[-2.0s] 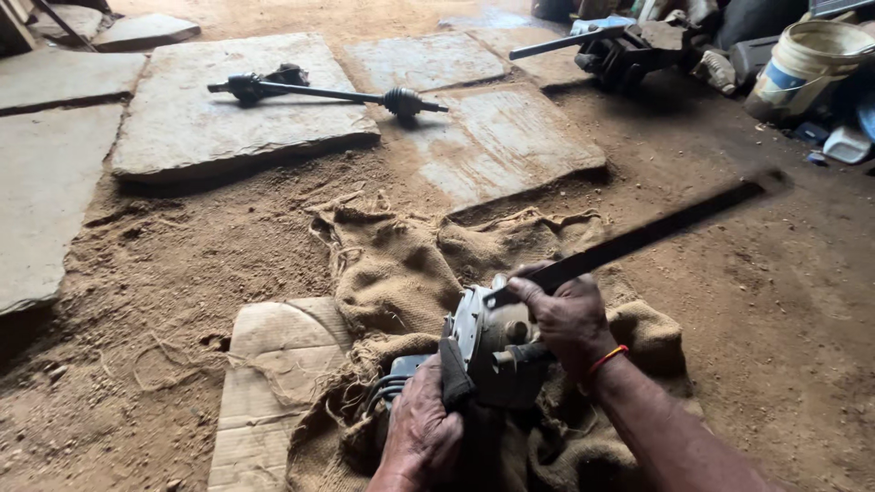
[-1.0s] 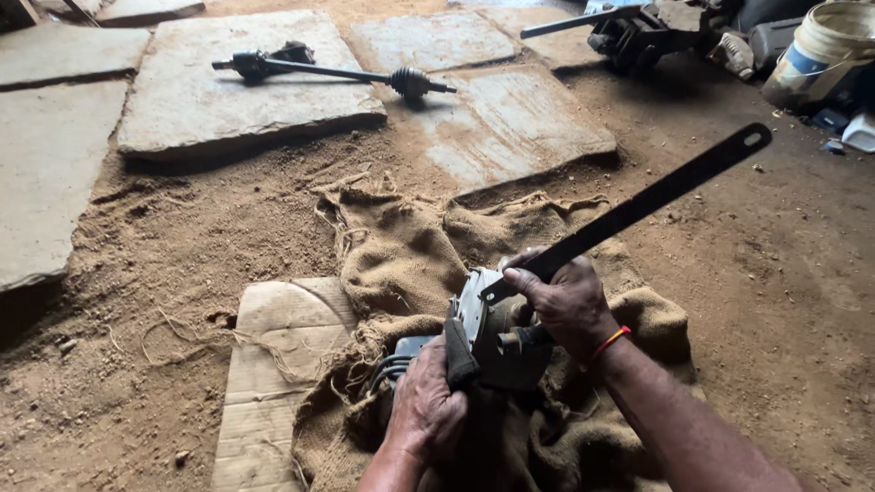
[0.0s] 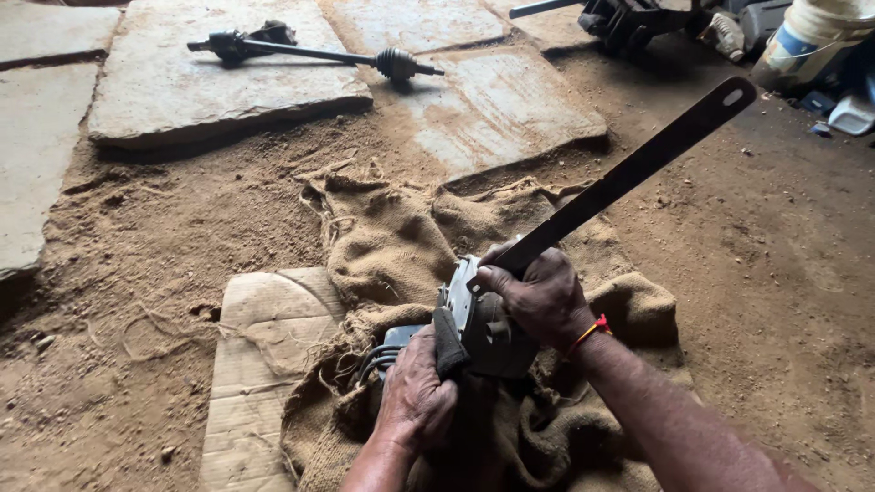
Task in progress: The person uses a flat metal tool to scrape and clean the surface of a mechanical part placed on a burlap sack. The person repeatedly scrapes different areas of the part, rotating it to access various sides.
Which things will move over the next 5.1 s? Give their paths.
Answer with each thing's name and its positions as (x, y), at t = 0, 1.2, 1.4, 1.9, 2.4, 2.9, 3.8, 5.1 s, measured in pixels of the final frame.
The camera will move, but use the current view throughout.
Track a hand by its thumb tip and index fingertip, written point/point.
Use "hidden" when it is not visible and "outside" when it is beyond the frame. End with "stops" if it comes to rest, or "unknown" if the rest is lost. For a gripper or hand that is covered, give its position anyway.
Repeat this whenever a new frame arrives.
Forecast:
long flat metal blade: (615, 186) (582, 178) (609, 178) (618, 181) (644, 207) (631, 209) (593, 199) (582, 176)
left hand: (443, 382)/(439, 318) (444, 380)/(438, 319) (443, 380)/(439, 321) (444, 383)/(437, 316) (443, 387)/(435, 315) (443, 389)/(438, 317) (448, 386)/(424, 320) (454, 402)/(428, 334)
right hand: (481, 273)/(479, 270) (477, 291)/(476, 281) (480, 278)/(478, 271) (483, 272)/(482, 271) (490, 266)/(488, 257) (481, 285)/(478, 278) (475, 273)/(486, 275) (470, 270)/(472, 269)

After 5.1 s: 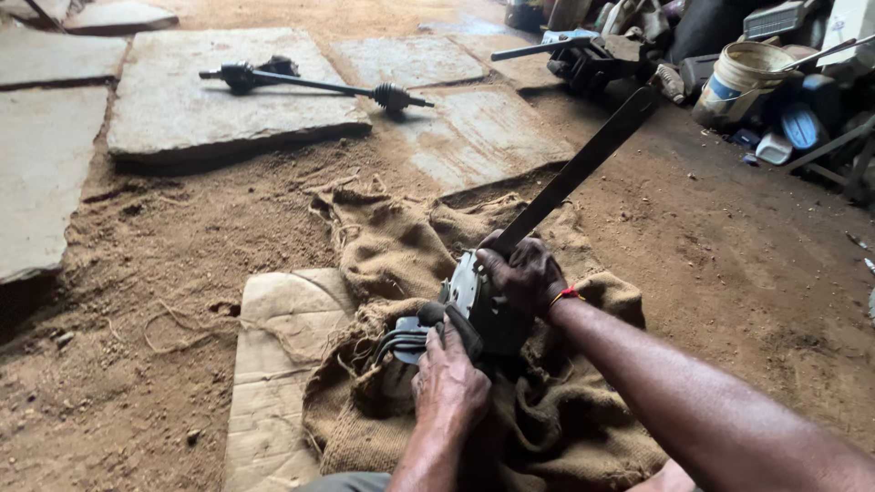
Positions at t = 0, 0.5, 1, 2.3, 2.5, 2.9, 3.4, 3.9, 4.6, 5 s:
long flat metal blade: (570, 178) (583, 181) (572, 188) (548, 178) (563, 183) (595, 169) (578, 183) (576, 191) (633, 203) (606, 210)
grey metal mechanical housing: (474, 310) (479, 305) (478, 309) (498, 302) (485, 314) (489, 308) (486, 308) (483, 312) (480, 300) (482, 302)
small dark abrasive cloth: (462, 331) (460, 343) (457, 347) (460, 280) (455, 286) (458, 286) (453, 292) (449, 293) (439, 293) (441, 292)
left hand: (464, 368)/(441, 313) (456, 390)/(439, 326) (452, 399)/(437, 328) (469, 295)/(470, 282) (464, 302)/(465, 286) (476, 294)/(455, 278) (456, 304)/(453, 296) (451, 301)/(447, 291) stops
right hand: (481, 253)/(482, 253) (486, 254)/(488, 254) (486, 256)/(487, 258) (495, 251)/(493, 254) (498, 250)/(494, 250) (493, 250)/(491, 254) (490, 252)/(488, 254) (485, 259)/(481, 258) (523, 244)/(515, 250) (517, 255)/(514, 263)

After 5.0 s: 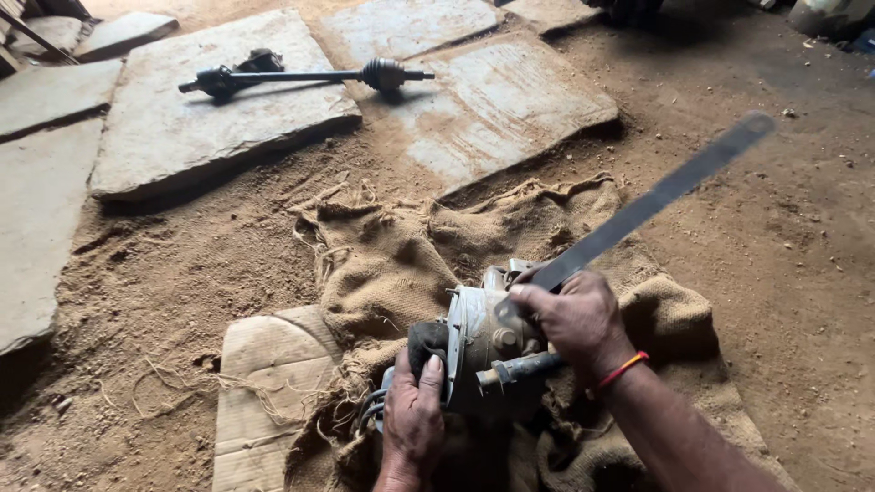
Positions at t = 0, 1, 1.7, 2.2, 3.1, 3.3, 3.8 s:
long flat metal blade: (636, 215) (649, 203) (648, 195) (669, 184) (664, 237) (669, 204) (683, 211)
right hand: (515, 290)/(513, 301) (522, 281)/(521, 295) (519, 286)/(515, 292) (520, 280)/(518, 291) (506, 280)/(501, 282) (504, 277)/(503, 276) (523, 262)/(517, 274)

